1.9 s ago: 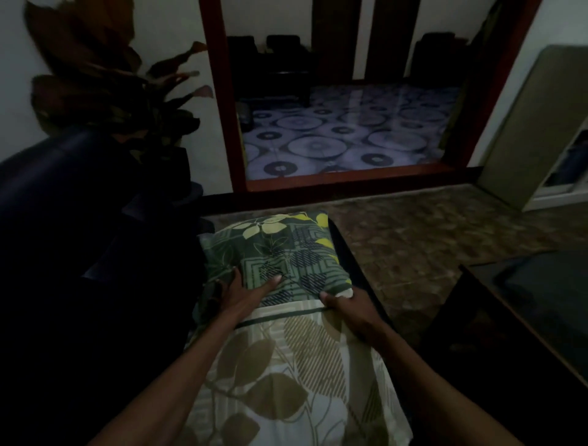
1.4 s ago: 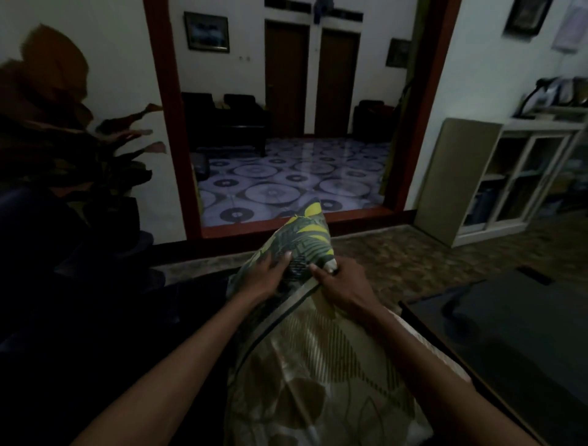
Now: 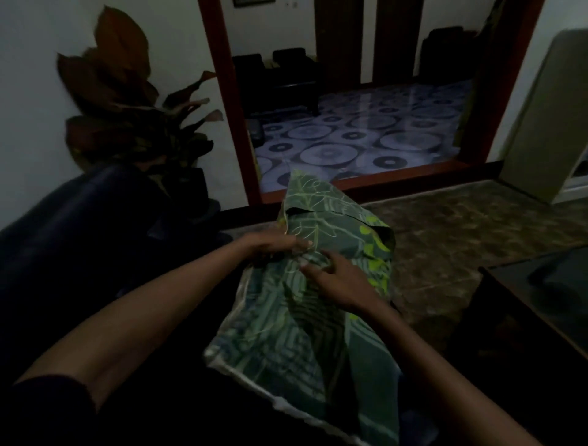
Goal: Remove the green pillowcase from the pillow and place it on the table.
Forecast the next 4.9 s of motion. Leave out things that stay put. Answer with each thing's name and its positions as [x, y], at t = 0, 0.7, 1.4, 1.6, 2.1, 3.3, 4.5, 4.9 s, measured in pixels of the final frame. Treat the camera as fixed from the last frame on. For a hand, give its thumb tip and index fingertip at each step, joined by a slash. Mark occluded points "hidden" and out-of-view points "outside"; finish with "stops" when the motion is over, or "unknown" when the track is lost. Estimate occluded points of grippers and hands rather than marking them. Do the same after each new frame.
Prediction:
green patterned pillowcase: [317, 313] [321, 346] [325, 316] [323, 318] [321, 332] [371, 319] [343, 302] [345, 304]
tan pillow: hidden [342, 247] [343, 246] [341, 246] [332, 243] [311, 272] [288, 272] [288, 271]
left hand: [317, 245]/[309, 245] [303, 322]/[290, 311] [328, 290]/[305, 265] [331, 290]/[305, 262] [325, 281]/[308, 260] [286, 291]/[281, 273] [248, 271]/[245, 269] [256, 269]/[250, 275]
right hand: [300, 263]/[310, 252] [352, 350]/[373, 309] [342, 322]/[336, 267] [347, 316]/[336, 265] [314, 366]/[346, 300] [303, 335]/[299, 299] [278, 285]/[283, 287] [271, 281]/[276, 276]

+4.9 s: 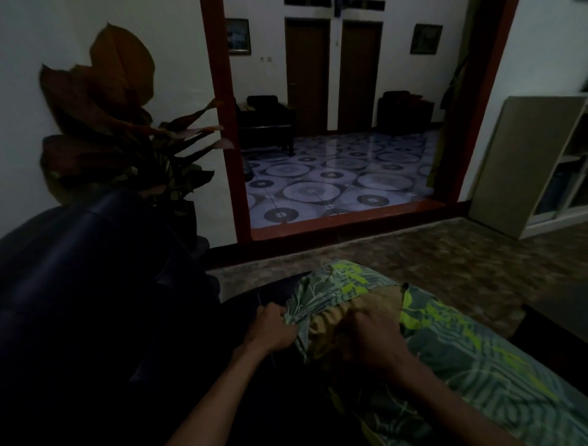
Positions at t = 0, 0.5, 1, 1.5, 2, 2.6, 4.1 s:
green patterned pillowcase: [441, 363] [434, 360] [447, 364] [440, 365] [444, 360] [453, 367] [471, 384]
tan pillow: [354, 322] [363, 317] [349, 324] [377, 317] [353, 316] [378, 313] [366, 386]
left hand: [309, 322]/[296, 329] [309, 333]/[295, 318] [294, 310]/[294, 308] [302, 310]/[302, 306] [295, 300]/[296, 298] [301, 308]/[298, 308] [280, 281]/[280, 288]
right hand: [335, 337]/[337, 329] [316, 334]/[323, 333] [361, 335]/[361, 330] [308, 318]/[314, 314] [353, 337]/[341, 324] [336, 337]/[348, 340] [340, 348]/[347, 351]

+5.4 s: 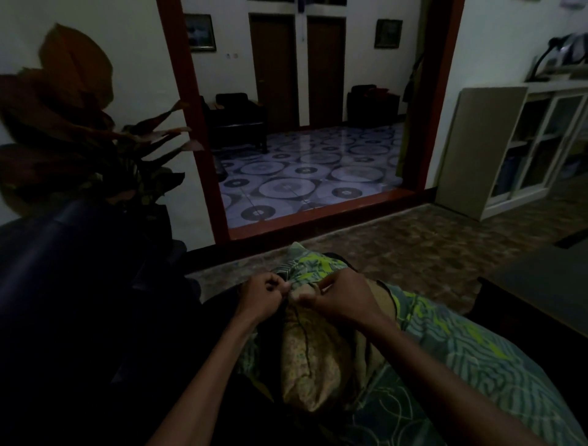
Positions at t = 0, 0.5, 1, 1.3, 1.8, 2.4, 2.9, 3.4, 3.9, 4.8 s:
green patterned pillowcase: [432, 354] [435, 354] [440, 357] [437, 359] [448, 359] [443, 364] [449, 359] [444, 358] [454, 364] [448, 352]
tan pillow: [331, 354] [320, 367] [331, 369] [328, 366] [335, 369] [330, 370] [333, 372] [328, 370] [333, 371] [331, 361]
left hand: [288, 283]/[286, 291] [281, 286]/[276, 294] [304, 273]/[303, 274] [292, 268]/[298, 270] [281, 253]/[286, 260] [300, 266]/[297, 269] [290, 261]/[290, 267] [313, 279]/[309, 275] [309, 264]/[307, 263] [292, 261]/[289, 261]
right hand: [296, 292]/[327, 305] [316, 325]/[315, 325] [295, 313]/[316, 326] [295, 308]/[320, 315] [319, 311]/[325, 319] [320, 310]/[316, 313] [325, 311]/[317, 311] [319, 303]/[315, 305] [331, 307]/[326, 308] [321, 306]/[313, 303]

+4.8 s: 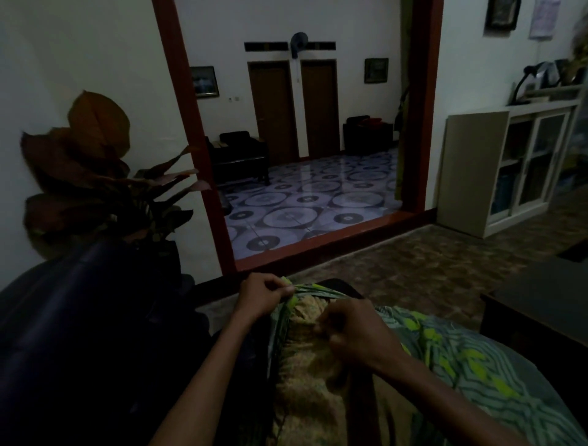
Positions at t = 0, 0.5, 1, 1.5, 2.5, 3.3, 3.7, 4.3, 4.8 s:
green patterned pillowcase: [446, 368] [450, 368] [470, 380] [437, 411] [457, 415] [462, 365] [440, 339] [446, 360] [445, 380]
tan pillow: [335, 382] [337, 375] [339, 360] [296, 376] [305, 354] [309, 315] [302, 307] [282, 332] [284, 339]
left hand: [295, 288]/[292, 288] [289, 286]/[289, 288] [324, 279]/[319, 292] [334, 336]/[304, 321] [294, 374]/[297, 353] [327, 321]/[324, 314] [291, 268]/[302, 272] [352, 343]/[349, 325] [303, 327]/[306, 322]
right hand: [323, 329]/[315, 326] [322, 323]/[324, 327] [350, 288]/[345, 289] [381, 377]/[394, 359] [371, 412]/[378, 408] [403, 346]/[403, 341] [448, 325]/[443, 320] [430, 353]/[415, 336] [476, 387]/[481, 386]

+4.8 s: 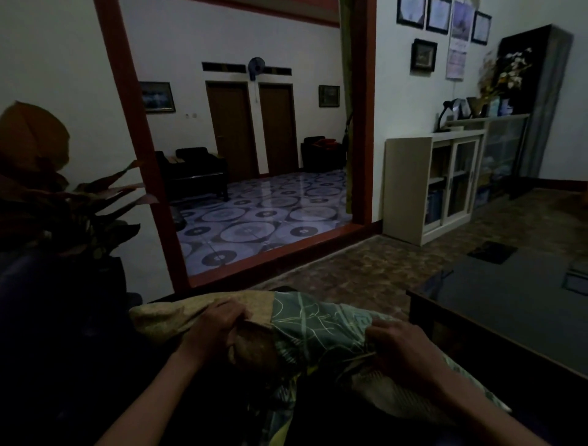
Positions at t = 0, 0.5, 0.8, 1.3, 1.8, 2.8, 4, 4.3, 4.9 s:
green patterned pillowcase: [354, 354] [336, 366] [334, 342] [336, 351] [348, 371] [356, 359] [376, 361] [371, 357] [378, 368]
tan pillow: [221, 336] [220, 373] [221, 348] [221, 356] [223, 381] [243, 355] [241, 333] [242, 327] [247, 324]
left hand: [239, 323]/[243, 319] [246, 323]/[247, 324] [257, 319]/[252, 319] [256, 323]/[254, 323] [242, 328]/[239, 333] [272, 268]/[277, 271] [267, 283]/[273, 279] [237, 275]/[244, 276] [294, 284]/[295, 280]
right hand: [377, 356]/[379, 354] [317, 346]/[325, 336] [321, 342]/[319, 337] [291, 323]/[294, 316] [325, 330]/[325, 332] [330, 301]/[333, 303] [359, 300]/[354, 297] [380, 293]/[376, 295] [409, 300]/[408, 301]

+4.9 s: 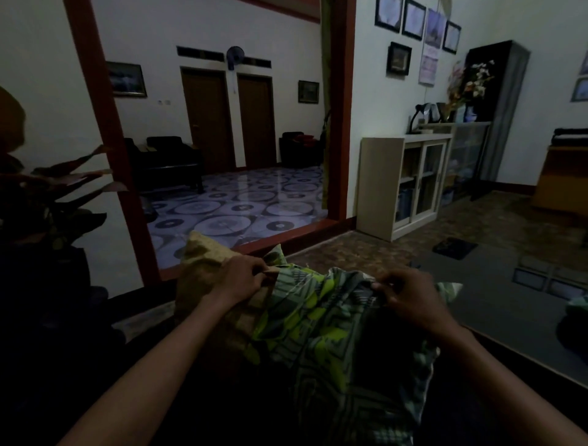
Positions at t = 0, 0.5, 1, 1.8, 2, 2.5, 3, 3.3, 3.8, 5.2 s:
green patterned pillowcase: [345, 349] [350, 345] [354, 340] [349, 357] [352, 364] [354, 360] [347, 352] [354, 357] [351, 354] [313, 354]
tan pillow: [221, 313] [218, 304] [227, 306] [226, 312] [222, 314] [226, 306] [229, 302] [231, 303] [243, 305] [175, 346]
left hand: [268, 273]/[269, 270] [260, 275]/[265, 274] [256, 262]/[265, 262] [271, 274]/[277, 272] [270, 274]/[277, 272] [265, 268]/[274, 268] [270, 268]/[277, 267] [280, 268]/[286, 269] [287, 307]/[284, 295] [229, 309]/[217, 298]
right hand: [375, 286]/[374, 288] [383, 283]/[387, 282] [379, 288]/[380, 291] [435, 285]/[436, 296] [452, 304]/[454, 319] [458, 316]/[464, 320] [427, 310]/[421, 303] [444, 324]/[436, 316] [328, 388]/[358, 329] [323, 299]/[315, 287]

